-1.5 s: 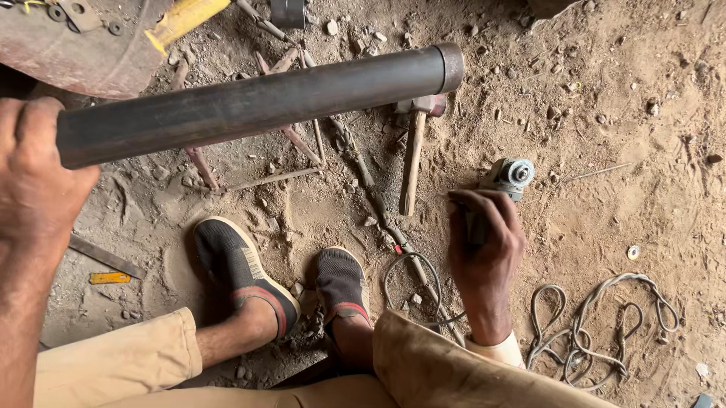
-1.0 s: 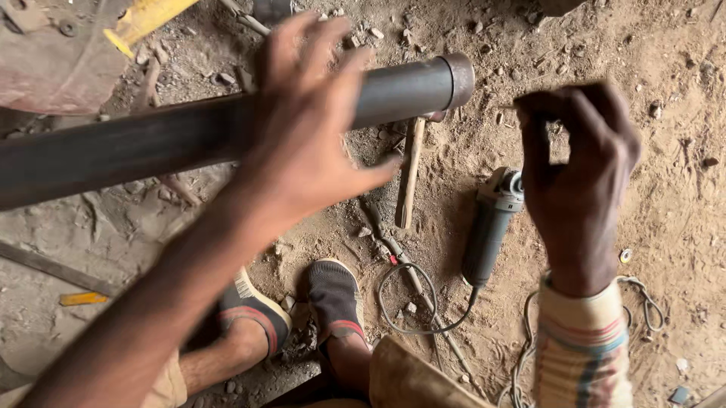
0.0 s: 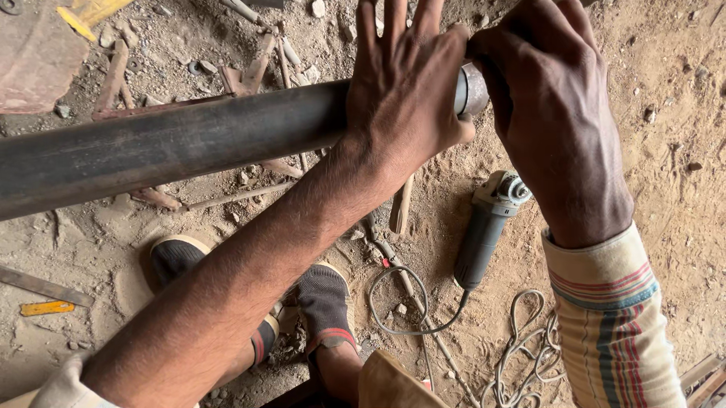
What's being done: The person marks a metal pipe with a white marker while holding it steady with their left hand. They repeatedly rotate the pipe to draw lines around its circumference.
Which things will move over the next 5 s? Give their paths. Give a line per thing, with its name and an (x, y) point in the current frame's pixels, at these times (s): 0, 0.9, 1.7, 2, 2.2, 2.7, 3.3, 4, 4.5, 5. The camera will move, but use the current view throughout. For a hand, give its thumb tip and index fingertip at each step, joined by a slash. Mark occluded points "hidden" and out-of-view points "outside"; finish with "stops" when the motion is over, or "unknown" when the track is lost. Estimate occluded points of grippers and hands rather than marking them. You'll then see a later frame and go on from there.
long dark metal pipe: (216, 137) (217, 126) (198, 122) (188, 117) (183, 122) (189, 119) (185, 122) (188, 120) (192, 119) (198, 132)
rusty metal ring sleeve: (474, 88) (477, 74) (426, 83) (430, 79) (429, 78) (430, 78) (427, 76) (427, 77) (433, 77) (454, 86)
thin white marker stick: hidden (474, 98) (492, 184) (481, 185) (476, 187) (472, 189) (471, 191) (469, 192) (491, 114) (454, 61)
left hand: (463, 124)/(454, 35) (457, 103)/outside (411, 122)/(396, 31) (409, 112)/(399, 37) (409, 112)/(398, 36) (413, 115)/(404, 34) (410, 108)/(401, 43) (416, 112)/(404, 41) (427, 119)/(413, 30) (454, 123)/(433, 48)
right hand: (482, 54)/(479, 51) (492, 105)/(486, 101) (506, 192)/(507, 187) (492, 192)/(495, 189) (487, 194)/(491, 191) (481, 198)/(485, 194) (480, 199)/(485, 191) (478, 200)/(482, 192) (498, 120)/(502, 119) (478, 64)/(474, 59)

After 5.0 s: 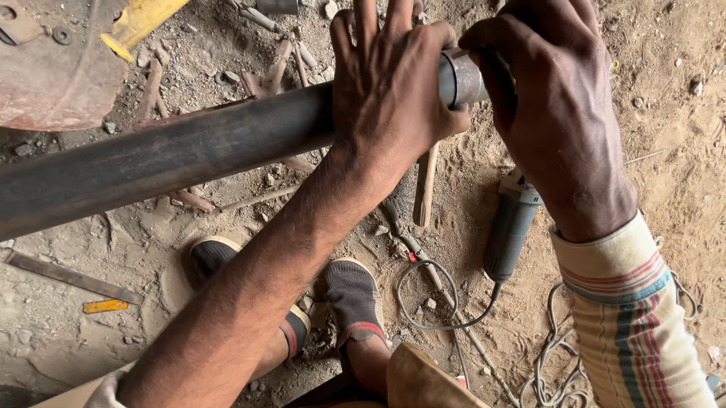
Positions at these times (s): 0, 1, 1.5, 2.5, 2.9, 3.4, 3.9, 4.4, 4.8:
long dark metal pipe: (216, 141) (219, 143) (214, 140) (197, 93) (197, 95) (223, 126) (234, 132) (233, 131) (226, 133)
rusty metal ring sleeve: (462, 77) (463, 69) (456, 75) (446, 36) (445, 38) (451, 66) (454, 74) (455, 74) (460, 72)
thin white marker stick: (458, 52) (462, 85) (533, 99) (485, 171) (492, 154) (529, 111) (519, 116) (509, 109) (456, 46)
left hand: (465, 115)/(438, 40) (463, 107)/(440, 43) (438, 121)/outside (101, 129)/(54, 110) (103, 151)/(49, 91) (448, 117)/(433, 2) (442, 114)/(431, 46) (444, 114)/(434, 43) (458, 106)/(438, 24)
right hand: (483, 53)/(479, 49) (473, 86)/(476, 80) (553, 109)/(549, 107) (498, 179)/(501, 170) (502, 162)/(504, 154) (549, 117)/(549, 110) (542, 127)/(535, 118) (530, 112)/(524, 109) (482, 48)/(477, 45)

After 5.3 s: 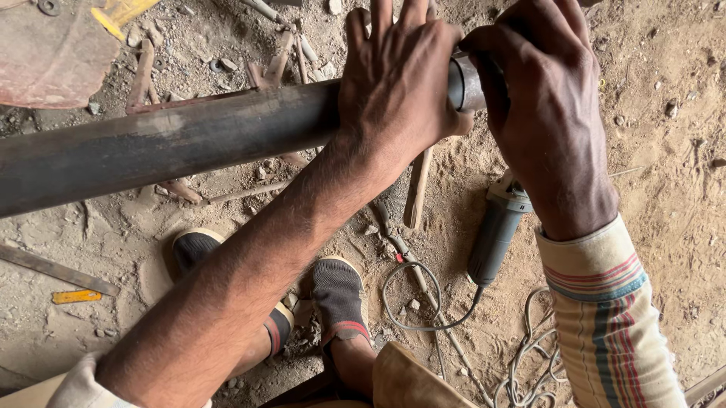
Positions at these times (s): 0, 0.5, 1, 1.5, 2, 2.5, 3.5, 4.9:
long dark metal pipe: (221, 133) (219, 128) (219, 130) (226, 130) (225, 125) (197, 75) (174, 53) (198, 109)
rusty metal ring sleeve: (468, 83) (469, 85) (471, 85) (472, 75) (476, 67) (476, 67) (466, 29) (437, 66)
thin white marker stick: (461, 53) (460, 57) (459, 61) (469, 97) (538, 109) (492, 202) (489, 186) (473, 201)
left hand: (465, 117)/(446, 30) (464, 114)/(450, 31) (472, 109)/(455, 27) (474, 107)/(459, 35) (477, 119)/outside (120, 152)/(101, 54) (61, 67)/(32, 61) (425, 95)/(424, 27)
right hand: (480, 54)/(476, 48) (480, 54)/(465, 47) (491, 71)/(476, 62) (490, 103)/(489, 99) (551, 119)/(553, 116) (506, 211)/(509, 203) (504, 196)/(505, 188) (482, 208)/(485, 198)

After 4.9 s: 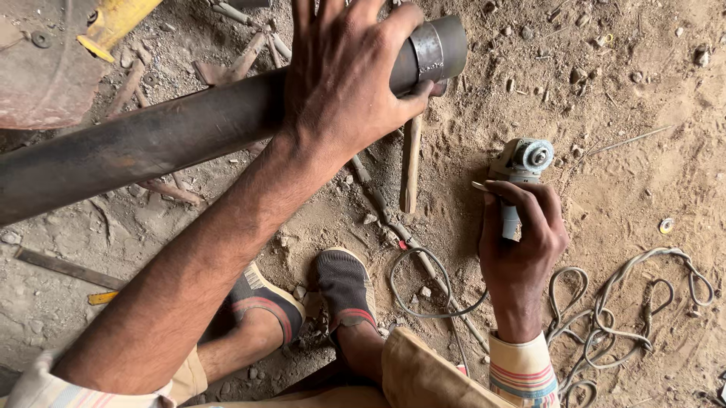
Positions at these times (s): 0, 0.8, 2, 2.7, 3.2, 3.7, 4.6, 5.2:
long dark metal pipe: (204, 125) (218, 129) (233, 134) (240, 127) (216, 99) (189, 60) (184, 82) (224, 132)
rusty metal ring sleeve: (427, 53) (444, 51) (467, 57) (465, 45) (444, 24) outside (440, 4) (461, 55)
thin white marker stick: (480, 186) (481, 75) hidden (450, 78) (496, 197) (477, 178) (483, 170) (515, 49)
left hand: (420, 84)/(408, 17) (441, 86)/(420, 9) (472, 77)/outside (462, 75)/outside (180, 160)/(168, 73) (123, 129)/(95, 81) (130, 140)/(40, 30) (462, 100)/(437, 6)
right hand: (490, 192)/(492, 182) (501, 80)/(500, 82) (470, 28)/(455, 22) (471, 84)/(472, 77) (505, 201)/(506, 194) (490, 189)/(491, 174) (493, 181)/(494, 169) (543, 48)/(536, 46)

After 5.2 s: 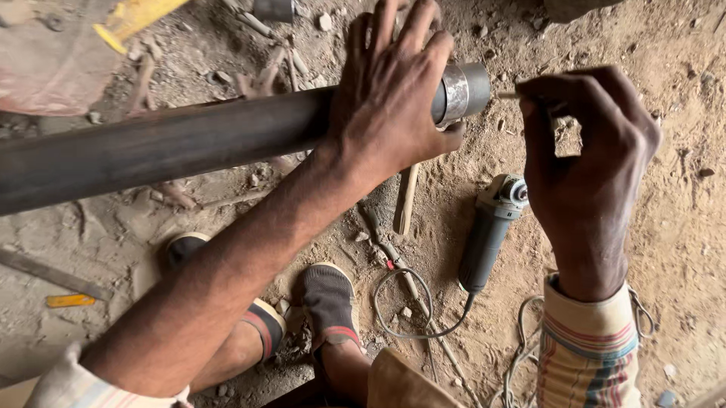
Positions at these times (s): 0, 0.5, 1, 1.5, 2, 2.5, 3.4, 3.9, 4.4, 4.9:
long dark metal pipe: (216, 136) (236, 147) (232, 148) (235, 145) (237, 137) (192, 91) (181, 76) (210, 118) (227, 131) (227, 130)
rusty metal ring sleeve: (455, 92) (464, 102) (465, 104) (469, 107) (467, 94) (450, 51) (450, 51) (454, 78) (450, 89) (450, 89)
thin white marker stick: (508, 95) (479, 89) (467, 89) (456, 89) (500, 104) (454, 220) (472, 193) (508, 137) (490, 160) (483, 143)
left hand: (452, 132)/(438, 46) (456, 132)/(440, 57) (462, 135)/(440, 59) (459, 126)/(443, 61) (469, 130)/(455, 9) (123, 157)/(111, 75) (162, 120)/(108, 4) (453, 117)/(446, 29) (441, 120)/(433, 60) (442, 120)/(433, 54)
right hand: (532, 98)/(527, 96) (501, 85)/(493, 86) (466, 70)/(465, 66) (471, 89)/(471, 85) (515, 114)/(515, 112) (464, 229)/(465, 220) (483, 199)/(484, 191) (525, 145)/(522, 143) (505, 165)/(502, 161) (499, 146)/(496, 145)

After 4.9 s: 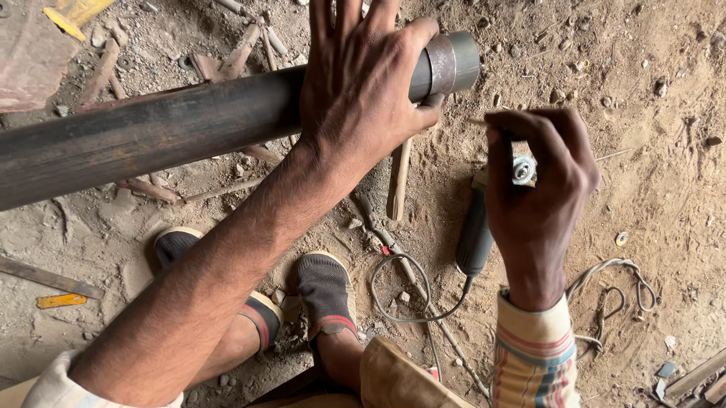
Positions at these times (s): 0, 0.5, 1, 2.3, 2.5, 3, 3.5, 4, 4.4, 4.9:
long dark metal pipe: (210, 119) (207, 122) (207, 120) (169, 91) (141, 96) (119, 75) (173, 47) (180, 35) (162, 49) (152, 54)
rusty metal ring sleeve: (441, 65) (441, 68) (443, 70) (389, 44) (390, 42) (383, 24) (399, 3) (394, 1) (413, 7) (399, 7)
thin white marker stick: (478, 121) (439, 47) (435, 49) (446, 204) (447, 201) (451, 202) (453, 190) (455, 177) (445, 181) (435, 185)
left hand: (435, 99)/(422, 27) (439, 95)/(423, 15) (444, 87)/(422, 26) (382, 78)/(366, 10) (382, 77)/(380, 6) (373, 58)/outside (389, 44)/outside (340, 55)/outside (196, 86)/outside (62, 133)/(33, 76)
right hand: (495, 124)/(491, 122) (465, 48)/(455, 48) (450, 48)/(449, 43) (457, 212)/(457, 200) (452, 217)/(452, 202) (458, 215)/(463, 200) (472, 201)/(480, 182) (456, 191)/(462, 177) (465, 202)/(468, 180) (445, 194)/(446, 183)

